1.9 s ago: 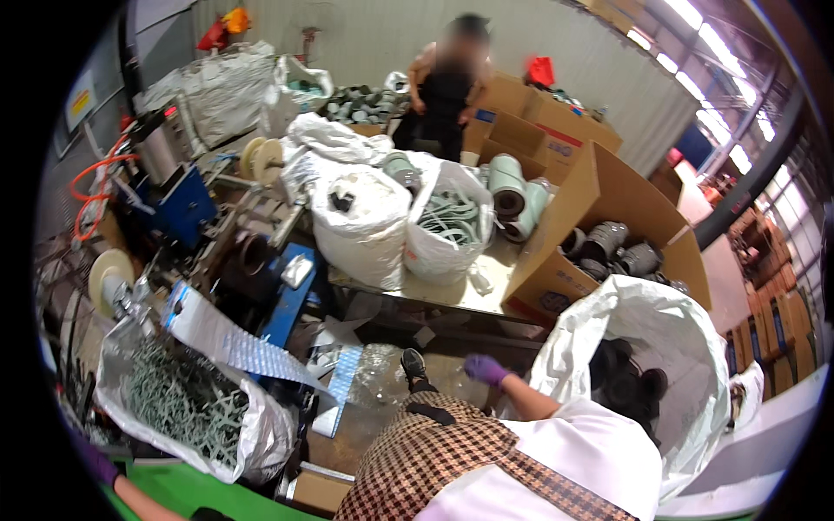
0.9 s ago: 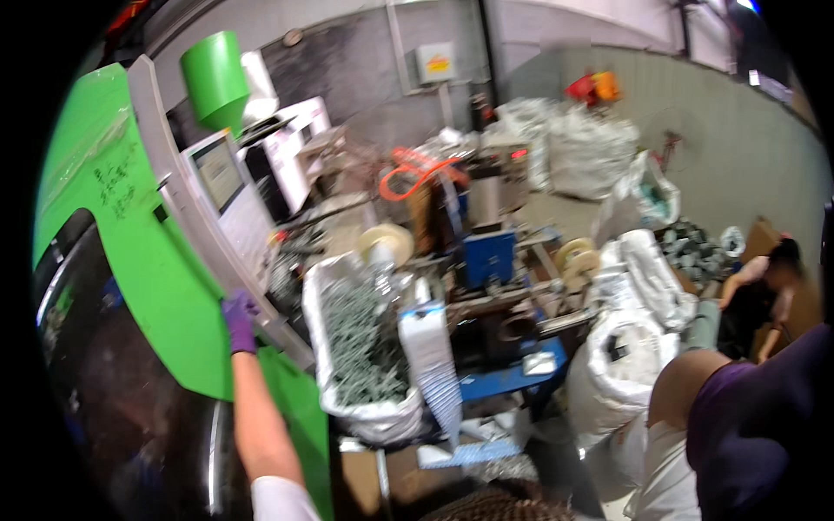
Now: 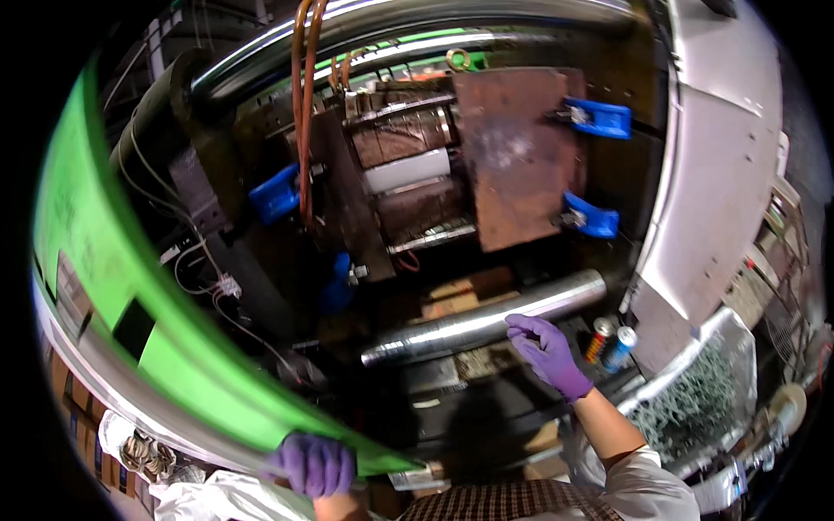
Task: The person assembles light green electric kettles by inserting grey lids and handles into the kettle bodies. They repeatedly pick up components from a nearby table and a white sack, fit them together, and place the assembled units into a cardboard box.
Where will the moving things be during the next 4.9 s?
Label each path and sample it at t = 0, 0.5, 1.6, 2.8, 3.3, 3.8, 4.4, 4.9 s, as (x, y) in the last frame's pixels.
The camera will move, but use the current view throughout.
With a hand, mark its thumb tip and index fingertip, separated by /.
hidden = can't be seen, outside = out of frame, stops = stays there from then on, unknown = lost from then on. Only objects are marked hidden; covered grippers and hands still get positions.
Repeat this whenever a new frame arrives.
green sliding machine door with window: (156, 358) (162, 304) (593, 263) (703, 438) stops
light green kettle body: (408, 171) (405, 169) outside outside outside outside hidden hidden
star-shaped green plastic sprue: hidden hidden (644, 515) outside (662, 352) hidden hidden hidden
left hand: (258, 468)/(296, 483) (249, 349)/(277, 371) (680, 288)/(680, 289) outside (669, 414)/(674, 409) outside unknown
right hand: (511, 339)/(506, 319) (431, 157)/(441, 156) outside outside unknown

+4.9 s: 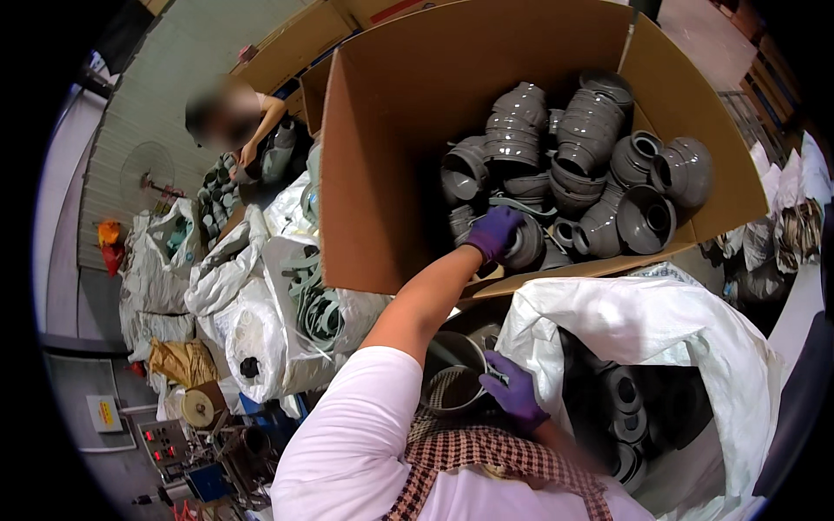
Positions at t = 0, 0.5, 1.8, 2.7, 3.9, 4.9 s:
light green kettle body: (452, 371) (383, 417) (270, 491) (277, 473) outside outside
grey domed kettle lid: (519, 242) (319, 426) (222, 471) (262, 449) outside outside
left hand: (511, 238)/(520, 222) (311, 447)/(320, 428) (199, 462)/(198, 452) (231, 435)/(232, 425) outside outside
right hand: (481, 379)/(487, 356) (411, 383)/(403, 337) (219, 425)/(240, 429) (249, 428)/(247, 421) (271, 502)/(273, 502) outside

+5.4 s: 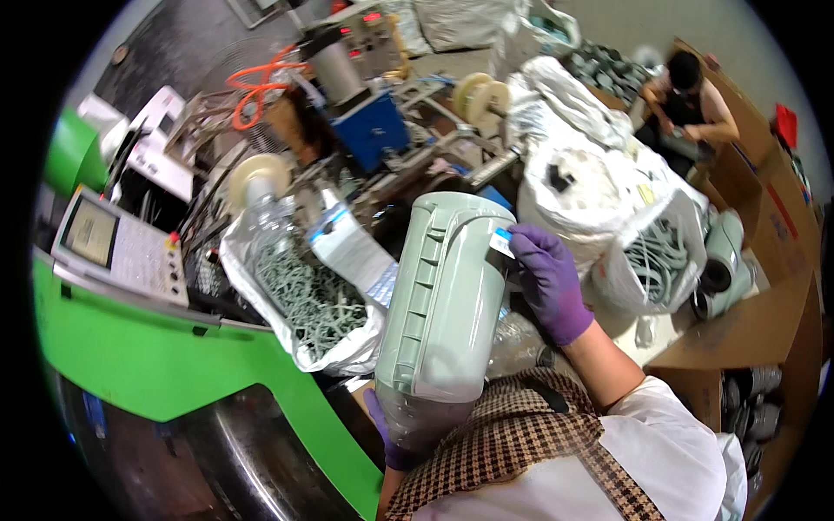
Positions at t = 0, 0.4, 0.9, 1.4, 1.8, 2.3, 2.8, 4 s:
light green kettle body: (446, 297) (572, 264) (532, 310) (448, 236) (465, 199) (447, 186) (462, 181) (462, 181)
grey domed kettle lid: (420, 417) (497, 389) (494, 408) (461, 310) (482, 238) (451, 205) (474, 199) (474, 199)
small blue and white sticker: (502, 242) (598, 232) (556, 295) (455, 209) hidden hidden hidden hidden
left hand: (368, 390)/(386, 362) (432, 357)/(461, 333) (450, 396)/(458, 382) (458, 321)/(422, 310) (475, 263)/(472, 239) (456, 223)/(449, 190) (528, 347)/(528, 335) (647, 306)/(650, 298)
right hand: (517, 241)/(509, 233) (610, 230)/(603, 224) (562, 283)/(549, 271) (598, 312)/(589, 310) (620, 313)/(614, 309) (618, 294)/(615, 282) (680, 265)/(674, 266) (656, 317)/(656, 303)

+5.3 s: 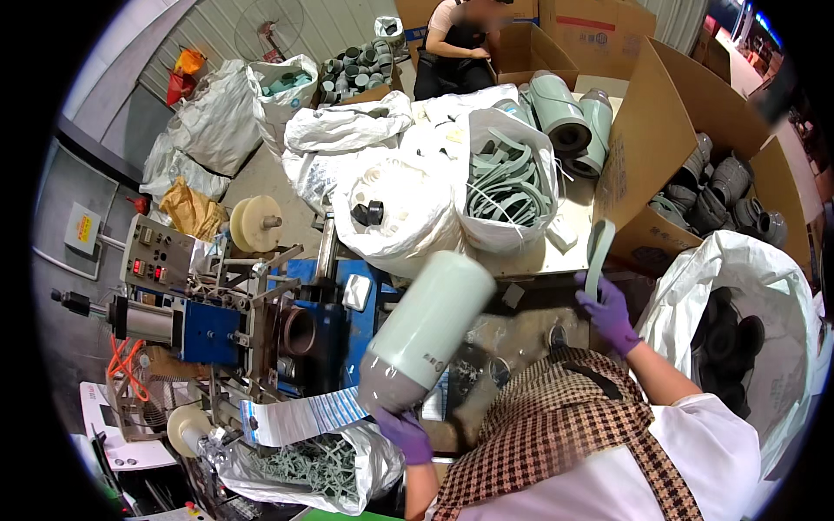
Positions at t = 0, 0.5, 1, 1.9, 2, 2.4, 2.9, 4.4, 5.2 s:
light green kettle body: (434, 315) (552, 310) (565, 323) (513, 355) (508, 354) (531, 355) (563, 340) (509, 294) (435, 385)
grey domed kettle lid: (390, 386) (518, 200) (502, 234) (478, 261) (469, 259) (492, 244) (533, 233) hidden (345, 443)
curved light green carry handle: (598, 258) (593, 77) (498, 146) (451, 183) (448, 180) (519, 157) (522, 156) (494, 301) (417, 354)
dark round kettle base: hidden hidden hidden hidden hidden hidden hidden (709, 284) (494, 332)
left hand: (399, 401)/(376, 395) (491, 169)/(495, 168) (464, 201)/(475, 191) (441, 278)/(423, 242) (438, 264)/(414, 232) (524, 248)/(514, 211) (539, 217)/(519, 195) (428, 326)/(387, 301) (333, 497)/(309, 483)
right hand: (581, 292)/(579, 279) (636, 139)/(609, 124) (545, 167)/(523, 164) (512, 196)/(471, 207) (473, 235)/(474, 195) (535, 192)/(505, 179) (546, 182)/(518, 181) (723, 296)/(718, 261) (485, 307)/(472, 319)

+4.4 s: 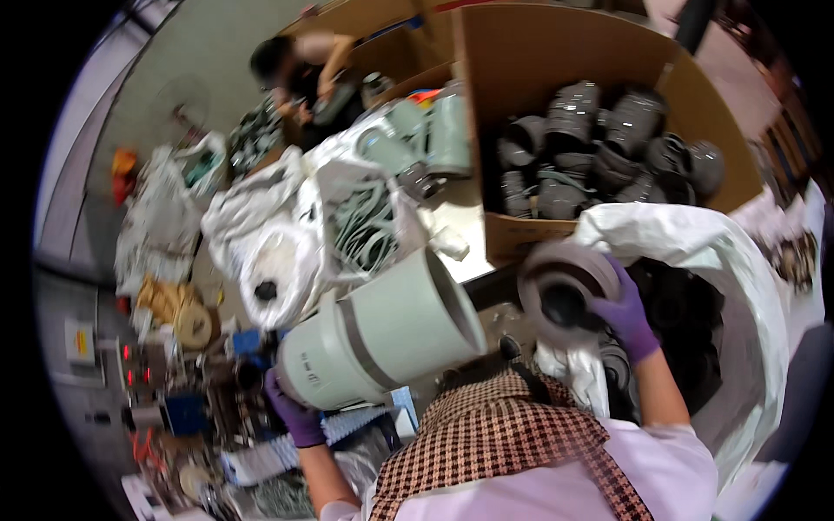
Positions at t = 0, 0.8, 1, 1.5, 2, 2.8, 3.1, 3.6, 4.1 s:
light green kettle body: (384, 332) (351, 407) (355, 344) (269, 240) stops
grey domed kettle lid: hidden (289, 461) (276, 324) hidden hidden hidden hidden hidden hidden
curved light green carry handle: (361, 345) (313, 397) hidden hidden hidden hidden hidden hidden hidden
dark round kettle base: (567, 293) (398, 355) (346, 327) (242, 258) stops
light green kettle body: hidden hidden hidden hidden hidden hidden hidden outside (300, 502)
star-shaped green plastic sprue: hidden hidden hidden hidden hidden hidden hidden outside (296, 501)
left hand: (305, 378)/(277, 364) (288, 509)/(273, 500) outside unknown
right hand: (591, 302)/(594, 253) (363, 349)/(365, 357) (381, 331)/(367, 337) (257, 369)/(258, 376) outside unknown

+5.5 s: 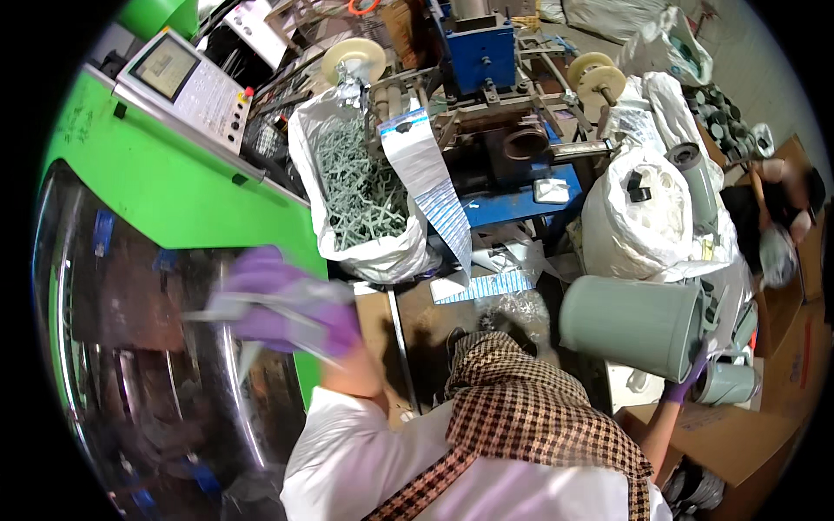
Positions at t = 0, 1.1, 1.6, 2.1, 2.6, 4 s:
long strip of blue and white labels: (430, 189) (429, 203) (425, 221) stops
light green kettle body: (632, 326) (511, 310) (486, 295) (530, 333) (620, 408) (611, 413)
small blue and white sticker: hidden (413, 224) (396, 246) (552, 276) (615, 326) hidden
grey domed kettle lid: hidden hidden hidden hidden (677, 501) (690, 456)
left hand: (265, 281)/(256, 311) (415, 227)/(406, 213) (397, 247)/(404, 243) (551, 267)/(556, 269) (618, 326)/(607, 302) (690, 448)/(711, 431)
right hand: (692, 347)/(700, 334) (548, 327)/(545, 311) (471, 359)/(471, 345) (463, 395)/(466, 384) (561, 442)/(569, 436) (620, 427)/(631, 422)

